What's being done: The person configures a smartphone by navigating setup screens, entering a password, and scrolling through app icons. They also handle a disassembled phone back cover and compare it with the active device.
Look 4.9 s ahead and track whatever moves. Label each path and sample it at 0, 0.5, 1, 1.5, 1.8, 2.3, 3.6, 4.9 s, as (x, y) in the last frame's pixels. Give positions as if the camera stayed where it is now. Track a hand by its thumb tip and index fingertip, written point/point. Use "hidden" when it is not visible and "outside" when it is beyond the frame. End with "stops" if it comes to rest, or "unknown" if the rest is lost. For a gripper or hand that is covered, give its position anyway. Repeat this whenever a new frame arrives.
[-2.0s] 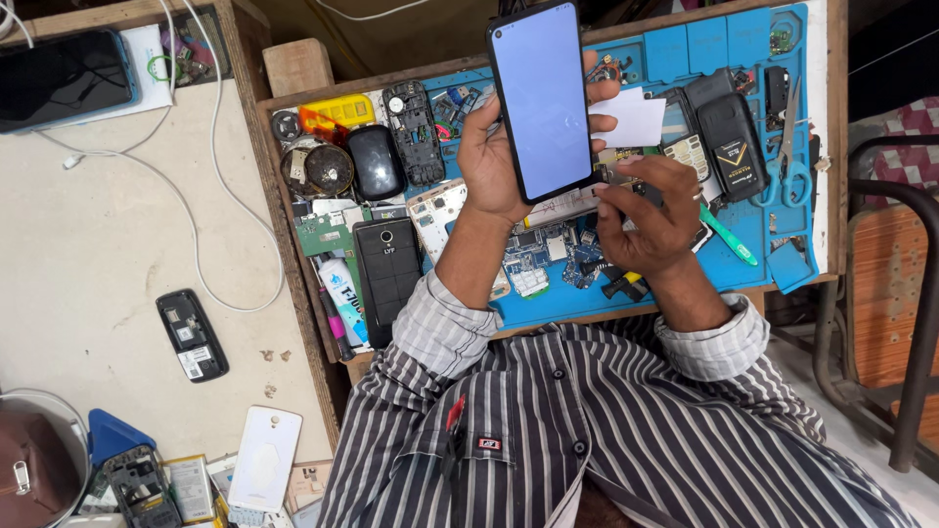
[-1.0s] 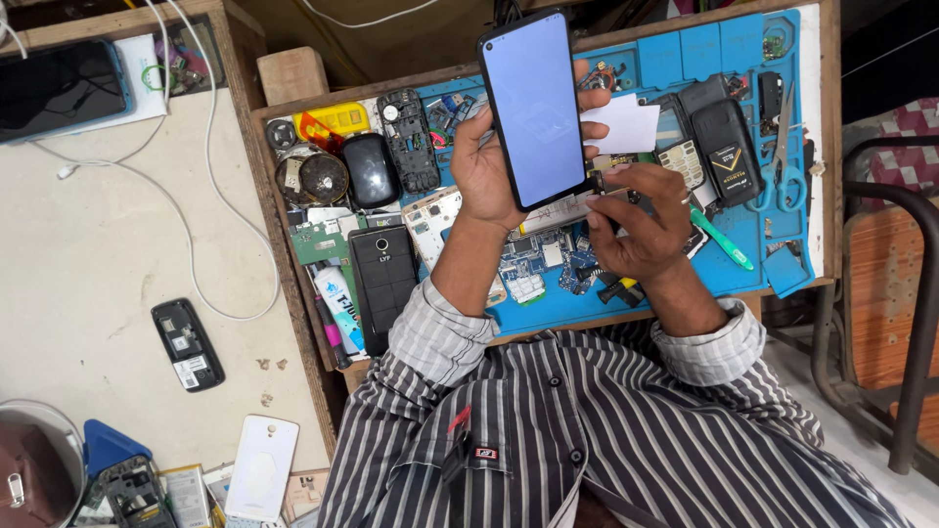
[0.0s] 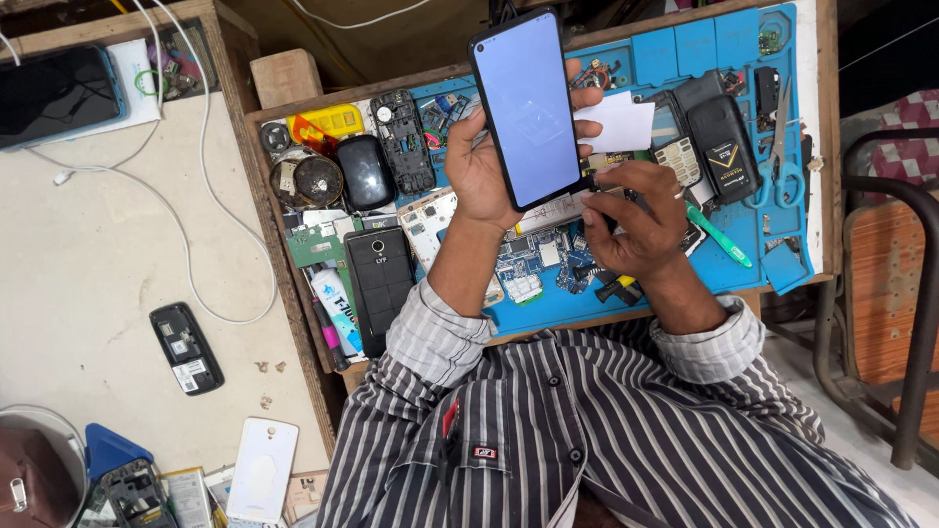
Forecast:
black smartphone with lit screen: (525, 110) (526, 111) (526, 111) (530, 107) (527, 109) (538, 113) (550, 115) (551, 120)
left hand: (478, 108)/(561, 68) (477, 109)/(561, 69) (477, 107)/(561, 67) (481, 109)/(563, 69) (478, 105)/(564, 63) (485, 109)/(573, 69) (494, 101)/(571, 80) (479, 133)/(572, 99)
right hand: (582, 203)/(588, 197) (583, 201)/(588, 197) (584, 200)/(587, 197) (587, 202)/(592, 195) (588, 198)/(593, 194) (555, 239)/(588, 154) (578, 235)/(604, 157) (557, 148)/(609, 37)

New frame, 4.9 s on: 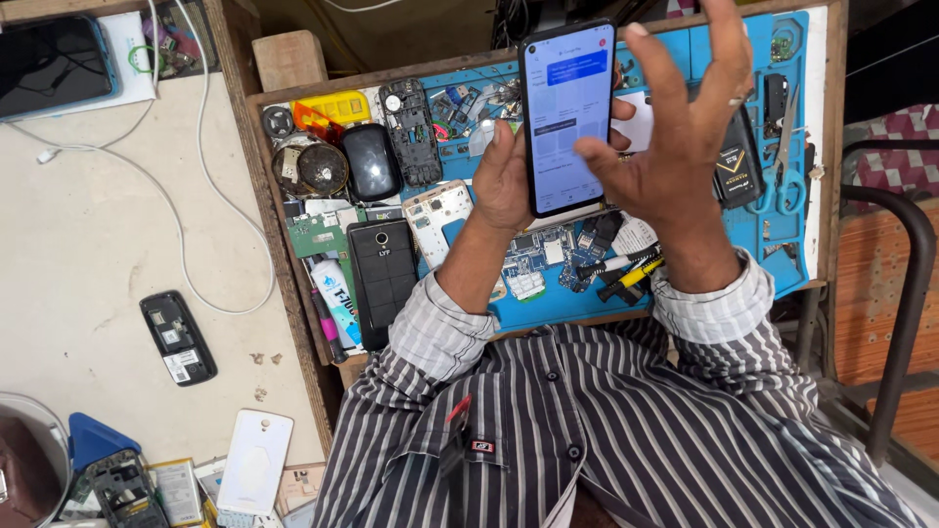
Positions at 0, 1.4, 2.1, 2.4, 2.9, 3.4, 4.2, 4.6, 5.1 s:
black smartphone with lit screen: (568, 119) (557, 111) (560, 110) (555, 110) (548, 109) (549, 102) (554, 108) (567, 106) (564, 115)
white paper slips: (632, 122) (633, 122) (633, 119) (631, 120) (630, 124) (636, 122) (641, 117) (652, 118) (653, 122)
left hand: (495, 128)/(588, 98) (481, 113)/(586, 86) (482, 109)/(566, 91) (476, 116)/(576, 87) (474, 108)/(575, 80) (473, 95)/(575, 73) (478, 102)/(582, 81) (487, 99)/(590, 73) (481, 109)/(588, 80)
right hand: (578, 147)/(634, 38) (583, 172)/(609, 158) (541, 200)/(575, 93) (594, 168)/(624, 124) (636, 181)/(627, 190) (638, 190)/(623, 192) (631, 196)/(614, 177) (627, 194)/(610, 186) (623, 202)/(613, 194)

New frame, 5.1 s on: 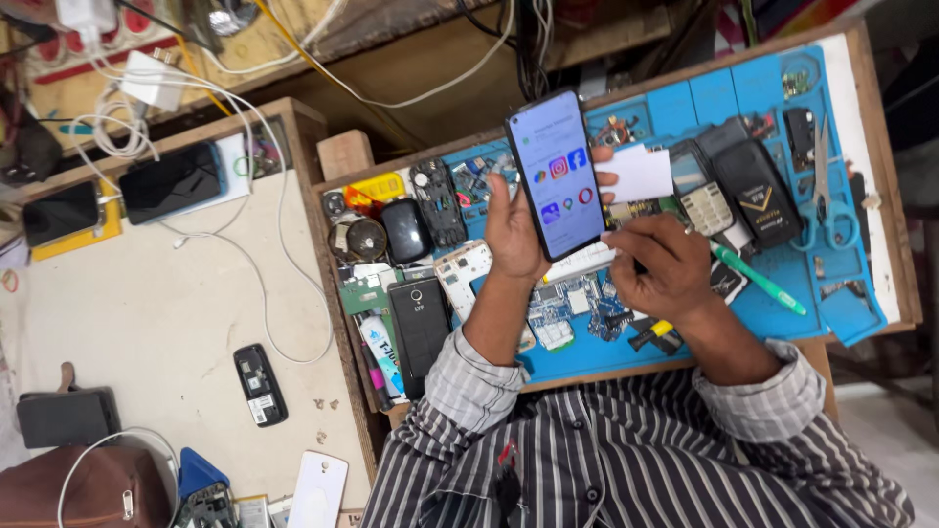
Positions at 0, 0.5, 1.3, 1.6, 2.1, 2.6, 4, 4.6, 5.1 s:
white paper slips: (637, 173) (630, 194) (625, 198) (624, 198) (625, 198) (625, 196) (626, 195) (632, 190) (638, 190)

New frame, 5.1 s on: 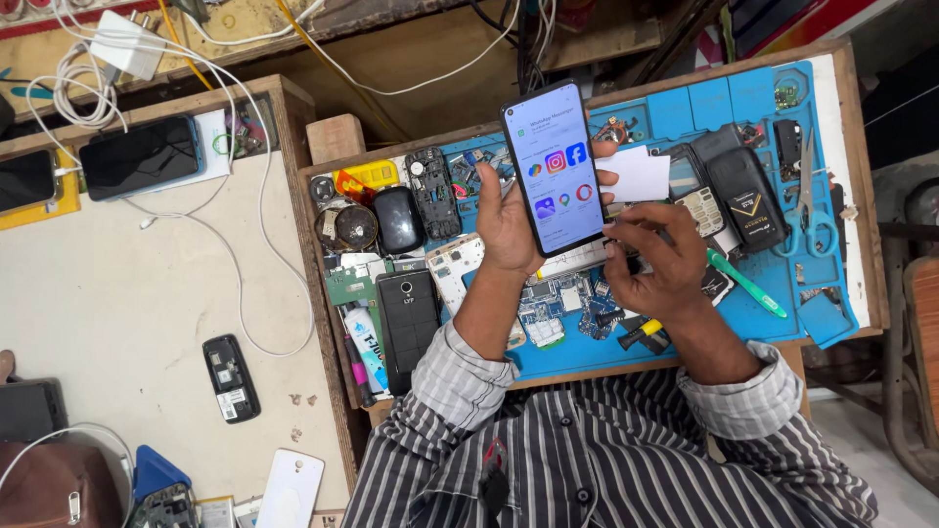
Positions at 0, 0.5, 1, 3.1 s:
black smartphone with lit screen: (555, 169) (570, 182) (527, 167) (503, 217)
white paper slips: (635, 176) (641, 178) (628, 180) outside
left hand: (472, 164)/(578, 132) (501, 182)/(591, 146) (441, 184)/(546, 134) (452, 207)/(513, 169)
right hand: (612, 239)/(610, 228) (573, 252)/(609, 179) outside outside

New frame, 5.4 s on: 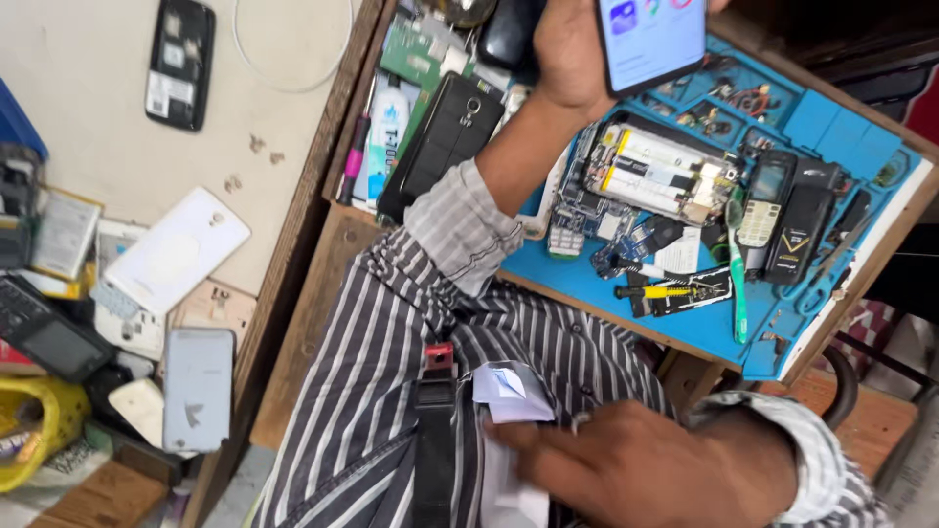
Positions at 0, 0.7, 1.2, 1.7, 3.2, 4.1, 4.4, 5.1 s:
black smartphone with lit screen: hidden outside outside (753, 70) (762, 62) outside (675, 0) (680, 8)
white paper slips: (511, 393) (497, 371) (486, 354) stops
disassembled phone with exposed battery: (660, 172) (660, 172) (660, 172) (660, 172) (660, 172) (693, 191) (742, 163) (695, 182)
right hand: (574, 483)/(546, 451) (528, 434)/(522, 411) (541, 442)/(520, 411) (805, 150)/(812, 136) (753, 174)/(810, 135) (701, 241)/(737, 191) (733, 215)/(788, 170) (692, 233)/(720, 186)

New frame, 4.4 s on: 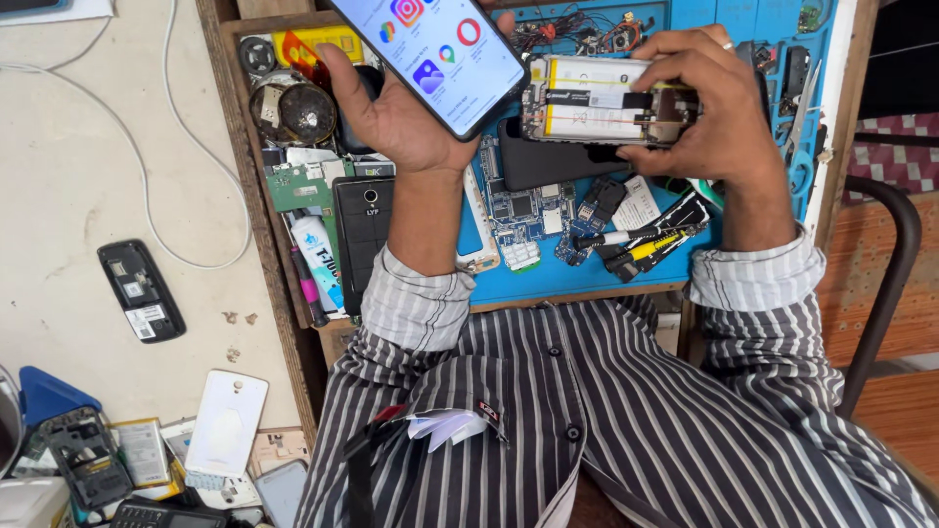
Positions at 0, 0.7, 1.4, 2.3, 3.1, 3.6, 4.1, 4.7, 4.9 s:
black smartphone with lit screen: (430, 37) (438, 41) (439, 40) (421, 41) (437, 38) (425, 30) (461, 27) (467, 97) (474, 98)
disassembled phone with exposed battery: (607, 101) (576, 141) (574, 140) (569, 131) (552, 165) stops
left hand: (320, 64)/outside (332, 60)/outside (332, 57)/outside (320, 51)/outside (338, 47)/outside (345, 43)/outside (387, 52)/outside (391, 109)/(490, 16) (395, 107)/(495, 9)
right hand: (628, 150)/(644, 92) (601, 187)/(598, 135) (582, 178)/(570, 110) (584, 173)/(580, 99) (584, 246)/(612, 169) (681, 484)/(650, 481) (706, 476)/(654, 474) (606, 163)/(609, 141) (598, 168)/(605, 155)

